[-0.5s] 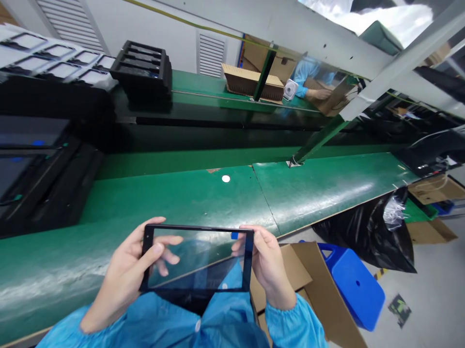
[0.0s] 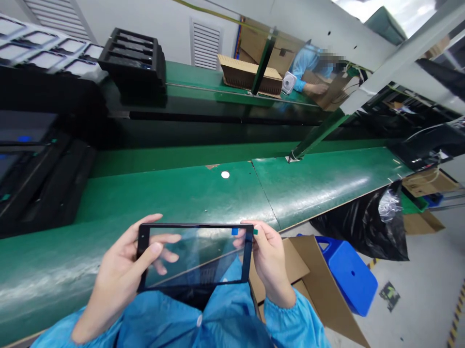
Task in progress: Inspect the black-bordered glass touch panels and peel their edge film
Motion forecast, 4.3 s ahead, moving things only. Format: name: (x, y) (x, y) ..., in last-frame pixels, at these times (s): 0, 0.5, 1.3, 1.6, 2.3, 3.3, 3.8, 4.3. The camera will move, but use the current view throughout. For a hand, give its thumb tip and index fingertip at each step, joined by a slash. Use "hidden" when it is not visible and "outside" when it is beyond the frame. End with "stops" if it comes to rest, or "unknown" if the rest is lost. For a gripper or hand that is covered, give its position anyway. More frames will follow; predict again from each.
black-bordered glass touch panel: (195, 256) (188, 265) (188, 266) (196, 271) (212, 275) (208, 252) (223, 224) (228, 224)
left hand: (171, 237)/(161, 216) (159, 248)/(148, 225) (154, 248)/(149, 225) (186, 249)/(199, 241) (199, 241)/(203, 223) (178, 238)/(171, 221) (202, 233)/(197, 221) (210, 244)/(214, 237)
right hand: (254, 221)/(241, 223) (256, 229)/(243, 232) (240, 229)/(240, 227) (236, 235)/(236, 233) (247, 221)/(234, 238) (254, 224)/(245, 218) (264, 213)/(245, 202) (239, 225)/(246, 204)

